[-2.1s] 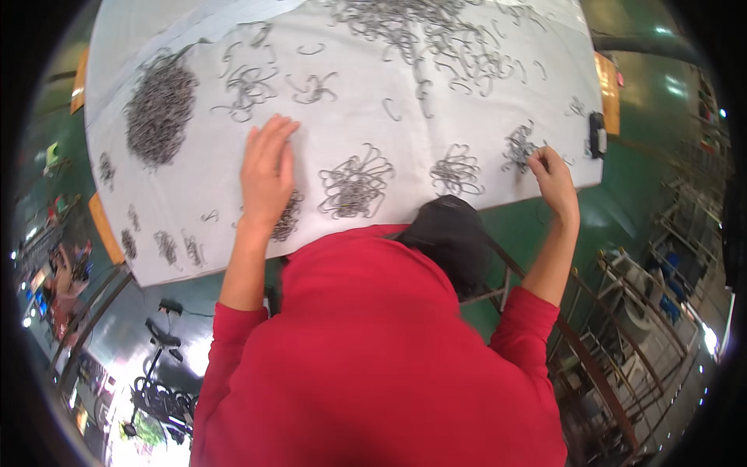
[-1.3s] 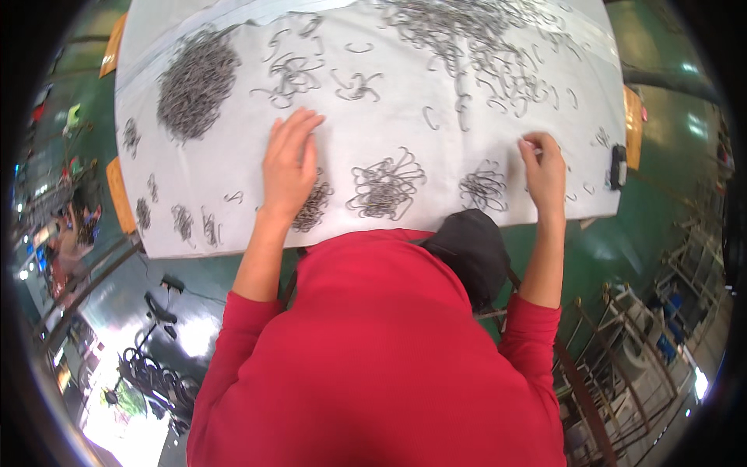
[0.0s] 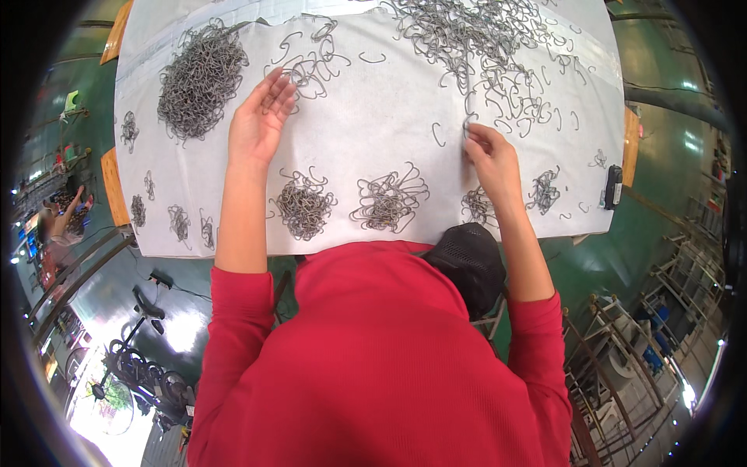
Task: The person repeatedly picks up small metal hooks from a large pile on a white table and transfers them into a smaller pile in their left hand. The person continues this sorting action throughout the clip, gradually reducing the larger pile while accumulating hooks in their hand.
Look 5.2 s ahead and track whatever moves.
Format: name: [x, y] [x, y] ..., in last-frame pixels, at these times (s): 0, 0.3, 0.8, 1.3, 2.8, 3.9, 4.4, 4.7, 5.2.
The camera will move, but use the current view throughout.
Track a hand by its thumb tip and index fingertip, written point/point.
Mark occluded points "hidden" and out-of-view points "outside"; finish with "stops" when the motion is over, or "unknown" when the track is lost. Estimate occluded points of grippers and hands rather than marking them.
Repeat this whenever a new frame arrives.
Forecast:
handful of small metal hooks: hidden hidden hidden hidden hidden [305, 121] [286, 143] [279, 145] [287, 142]
left hand: [264, 84]/[278, 72] [306, 113]/[323, 103] [310, 124]/[326, 115] [274, 133]/[291, 121] [272, 129]/[289, 118] [288, 99]/[315, 93] [280, 121]/[295, 106] [271, 125]/[286, 112] [277, 125]/[296, 118]
right hand: [466, 141]/[467, 129] [434, 117]/[455, 81] [335, 96]/[344, 49] [335, 156]/[319, 122] [360, 50]/[367, 44] [360, 106]/[367, 102] [362, 122]/[367, 118] [389, 178]/[390, 173] [380, 126]/[387, 119]

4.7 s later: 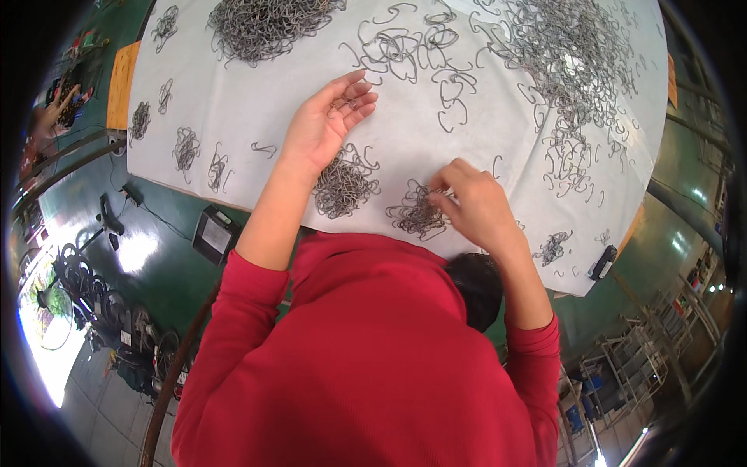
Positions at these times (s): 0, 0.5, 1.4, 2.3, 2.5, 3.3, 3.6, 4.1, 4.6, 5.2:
handful of small metal hooks: [340, 107] [350, 108] [359, 107] [361, 108] [361, 107] [362, 106] [363, 106] [361, 108] [390, 105] [354, 122]
left hand: [342, 83]/[360, 76] [348, 86]/[368, 87] [350, 80]/[372, 89] [354, 82]/[379, 92] [355, 83]/[379, 94] unknown
right hand: [441, 190]/[444, 185] [450, 135]/[458, 131] [408, 50]/[439, 17] [380, 68]/[389, 27] [382, 57]/[396, 18] [430, 74]/[441, 38] [451, 87]/[454, 63] [474, 23]/[475, 22] [440, 73]/[441, 70] [485, 50]/[486, 46]

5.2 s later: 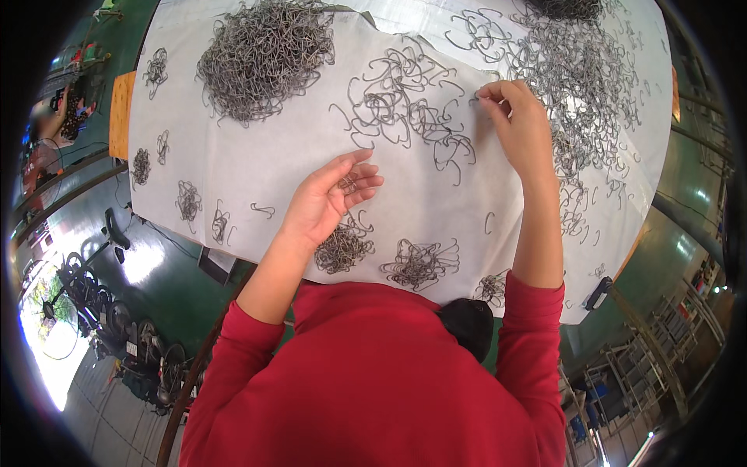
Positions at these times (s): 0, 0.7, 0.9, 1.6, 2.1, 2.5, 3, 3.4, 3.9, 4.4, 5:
handful of small metal hooks: [348, 183] [390, 180] [382, 179] [395, 178] [337, 175] [341, 176] [342, 177] [342, 178] [343, 180] [346, 176] [312, 124]
loose cluster of large metal hooks: [393, 98] [393, 98] [393, 98] [393, 98] [393, 98] [394, 95] [370, 102] [370, 102] [370, 102] [370, 102] [361, 72]
scattered bunch of metal hooks: [484, 34] [484, 34] [484, 34] [484, 34] [484, 34] [484, 34] [486, 54] [437, 81] [437, 81] [441, 80] [447, 121]
left hand: [345, 160]/[367, 154] [393, 155]/[418, 157] [381, 155]/[408, 157] [391, 149]/[419, 154] [329, 150]/[352, 149] [334, 151]/[360, 152] [334, 153]/[359, 156] [332, 154]/[357, 159] [334, 158]/[360, 162] [343, 152]/[372, 155] [306, 107]/[330, 97]
right hand: [482, 101]/[483, 96] [471, 111]/[471, 107] [471, 106]/[468, 105] [450, 171]/[460, 155] [446, 150]/[458, 131] [433, 111]/[461, 78] [436, 43]/[462, 12] outside [423, 13]/outside [453, 85]/[456, 46] [449, 136]/[460, 98]

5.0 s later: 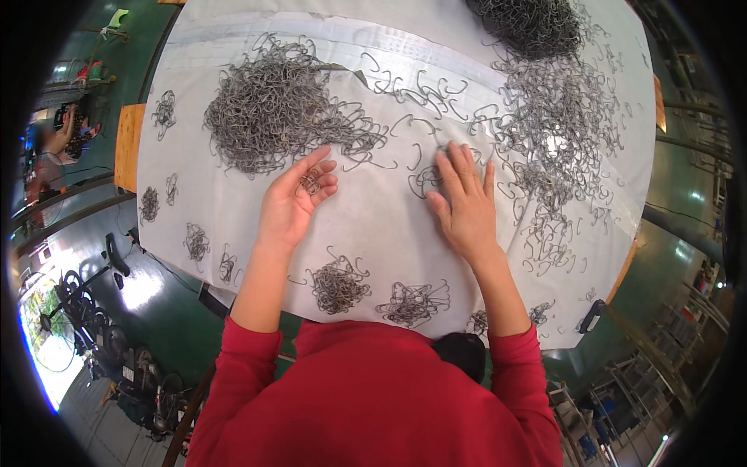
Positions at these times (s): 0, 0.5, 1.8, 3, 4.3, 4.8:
handful of small metal hooks: [310, 180] [351, 214] [304, 200] [330, 223] [306, 223] [310, 223]
scattered bunch of metal hooks: [432, 173] [426, 164] [373, 173] [375, 183] stops
left hand: [304, 165]/[326, 153] [346, 192]/[370, 188] [291, 180]/[310, 178] [322, 202]/[348, 198] [295, 204]/[321, 198] [301, 204]/[325, 197]
right hand: [434, 187]/[444, 150] [441, 83]/[449, 85] [365, 180]/[383, 131] [423, 138]/[424, 133] [489, 108]/[492, 105] [510, 272]/[509, 267]

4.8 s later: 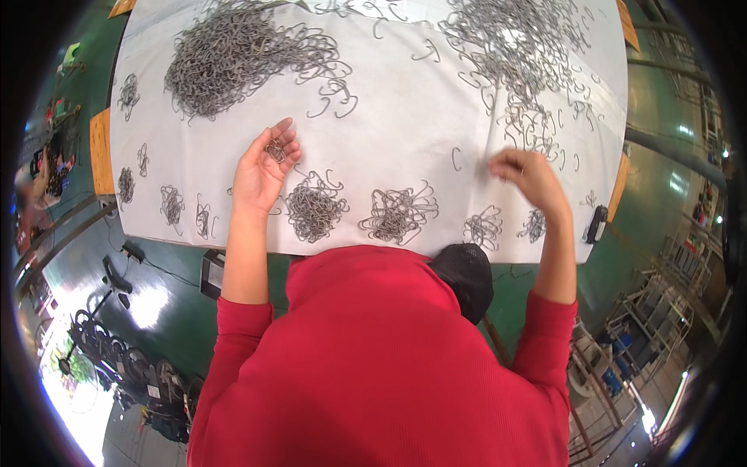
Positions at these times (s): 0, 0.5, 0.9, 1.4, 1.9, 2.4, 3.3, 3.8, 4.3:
handful of small metal hooks: [277, 151] [296, 149] [324, 149] [329, 149] [330, 169] [319, 161] [309, 150] [356, 155] [278, 115]
left hand: [265, 132]/[288, 123] [285, 129]/[309, 123] [308, 137]/[329, 129] [318, 131]/[338, 123] [310, 150]/[325, 143] [323, 130]/[341, 122] [299, 127]/[323, 124] [354, 126]/[373, 123] [272, 93]/[291, 83]
right hand: [496, 169]/[495, 165] [485, 89]/[486, 87] [451, 38]/[460, 38] [507, 89]/[505, 85] [570, 189]/[569, 184] [545, 205]/[550, 199] [396, 74]/[422, 38] [405, 114]/[406, 83] [377, 102]/[382, 63]

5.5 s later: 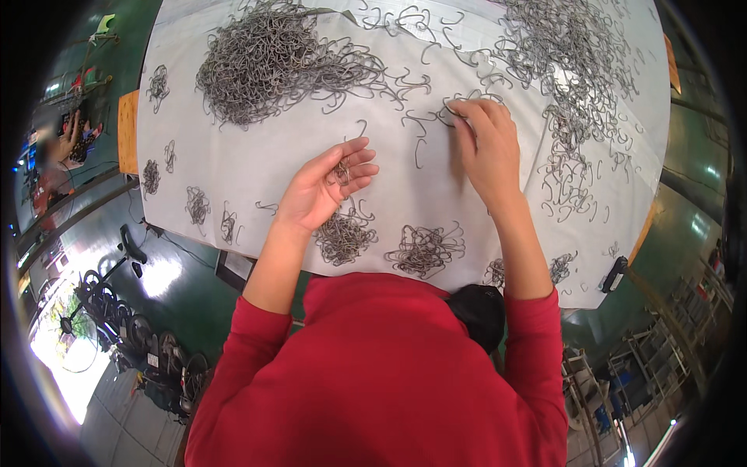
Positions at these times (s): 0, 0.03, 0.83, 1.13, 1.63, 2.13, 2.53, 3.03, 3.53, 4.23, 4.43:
small tangle of metal hooks: [469, 107] [466, 107] [453, 103] [466, 109] [466, 109] [466, 109] [466, 109] [466, 109] [462, 112] stops
left hand: [331, 150]/[361, 144] [332, 150]/[361, 143] [320, 152]/[348, 143] stops
right hand: [462, 121]/[456, 108] [456, 114]/[449, 104] [445, 78]/[450, 74] [454, 211]/[451, 204] [488, 160]/[488, 152] [493, 132]/[496, 122] [505, 101]/[507, 100] [510, 100]/[509, 91] [501, 109]/[489, 96] [494, 191]/[490, 191] [462, 179]/[450, 170]

